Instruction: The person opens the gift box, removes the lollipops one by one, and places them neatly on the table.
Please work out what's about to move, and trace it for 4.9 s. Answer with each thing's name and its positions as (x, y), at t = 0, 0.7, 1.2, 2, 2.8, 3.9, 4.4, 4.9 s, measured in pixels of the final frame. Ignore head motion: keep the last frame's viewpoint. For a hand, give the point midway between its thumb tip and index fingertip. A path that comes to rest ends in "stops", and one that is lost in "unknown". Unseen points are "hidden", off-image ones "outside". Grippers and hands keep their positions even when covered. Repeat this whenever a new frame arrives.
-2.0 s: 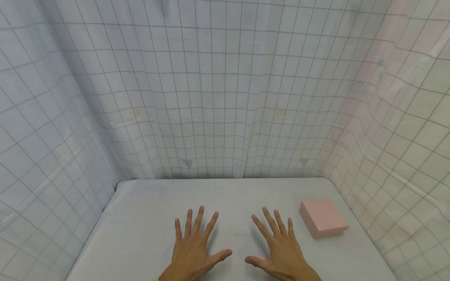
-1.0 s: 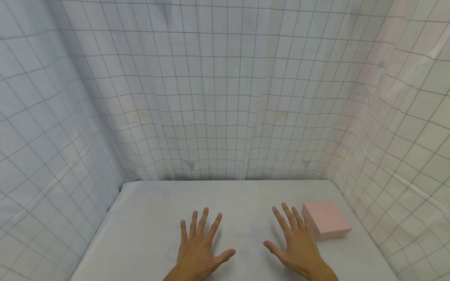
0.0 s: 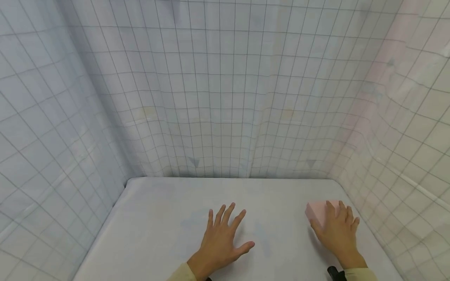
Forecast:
pink gift box lid: (330, 216) (327, 217) (313, 219) (290, 225) (271, 230) (251, 235) (244, 239) (242, 240)
pink gift box base: (328, 222) (325, 223) (311, 225) (289, 231) (271, 237) (250, 242) (244, 245) (242, 247)
left hand: (242, 226) (248, 223) (257, 226) (266, 229) (254, 236) (230, 250) (230, 246) (228, 245)
right hand: (311, 211) (313, 214) (300, 219) (277, 227) (263, 234) (241, 242) (235, 244) (235, 245)

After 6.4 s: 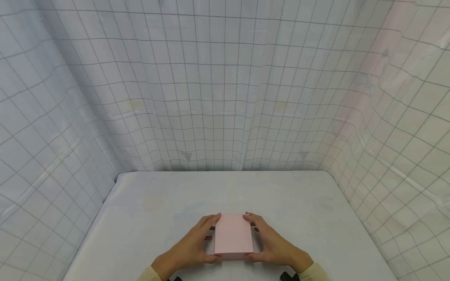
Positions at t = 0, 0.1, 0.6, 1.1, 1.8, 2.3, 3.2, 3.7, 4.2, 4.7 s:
pink gift box lid: (233, 233) (234, 233) (234, 229) (232, 225) (219, 212) (206, 206) (193, 207) (189, 209) (188, 211) (187, 216)
left hand: (215, 235) (215, 234) (215, 230) (213, 226) (198, 208) (186, 203) (175, 207) (172, 213) (171, 219) (173, 222)
right hand: (236, 234) (236, 234) (237, 230) (237, 222) (226, 210) (215, 208) (201, 212) (197, 217) (196, 228) (196, 229)

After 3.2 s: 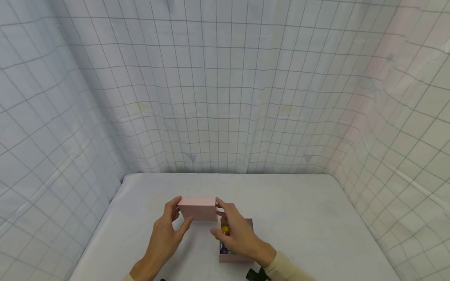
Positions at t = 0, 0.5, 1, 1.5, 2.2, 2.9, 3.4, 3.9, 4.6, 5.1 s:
pink gift box lid: (198, 208) (194, 210) (193, 212) (192, 217) stops
left hand: (180, 207) (177, 214) (176, 219) (177, 222) (199, 226) (220, 234) stops
right hand: (206, 213) (202, 218) (200, 229) (200, 230) (207, 227) (220, 235) (221, 241) stops

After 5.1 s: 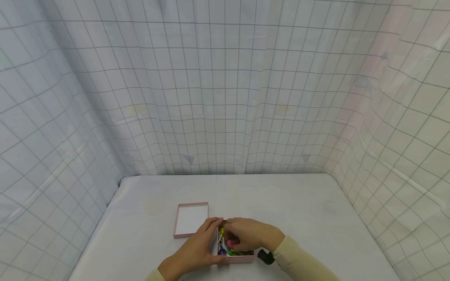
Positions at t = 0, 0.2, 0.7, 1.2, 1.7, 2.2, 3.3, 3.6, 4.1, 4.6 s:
pink lollipop: (231, 243) (231, 240) (236, 228) (249, 215) (256, 210) stops
right hand: (222, 244) (221, 242) (228, 229) (241, 217) (248, 212) (247, 211) (250, 207) (244, 209) (231, 220) (219, 232)

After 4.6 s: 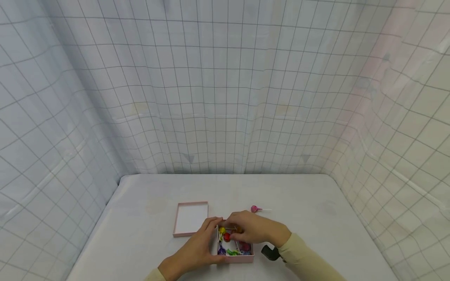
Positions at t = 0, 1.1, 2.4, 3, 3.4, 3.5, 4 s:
yellow lollipop: (222, 230) (224, 242) (228, 241) (230, 236) (233, 236) (233, 235) (237, 231)
right hand: (219, 231) (216, 242) (217, 239) (223, 238) (225, 239) (225, 238) (229, 232)

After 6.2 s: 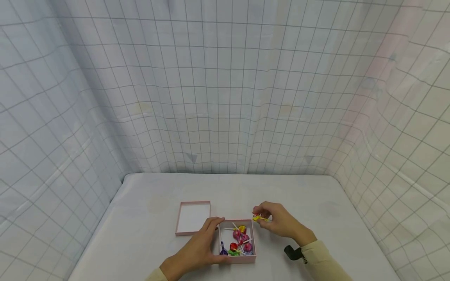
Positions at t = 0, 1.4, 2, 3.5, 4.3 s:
right hand: (248, 218) (251, 218) (251, 216) (242, 216) (229, 227)

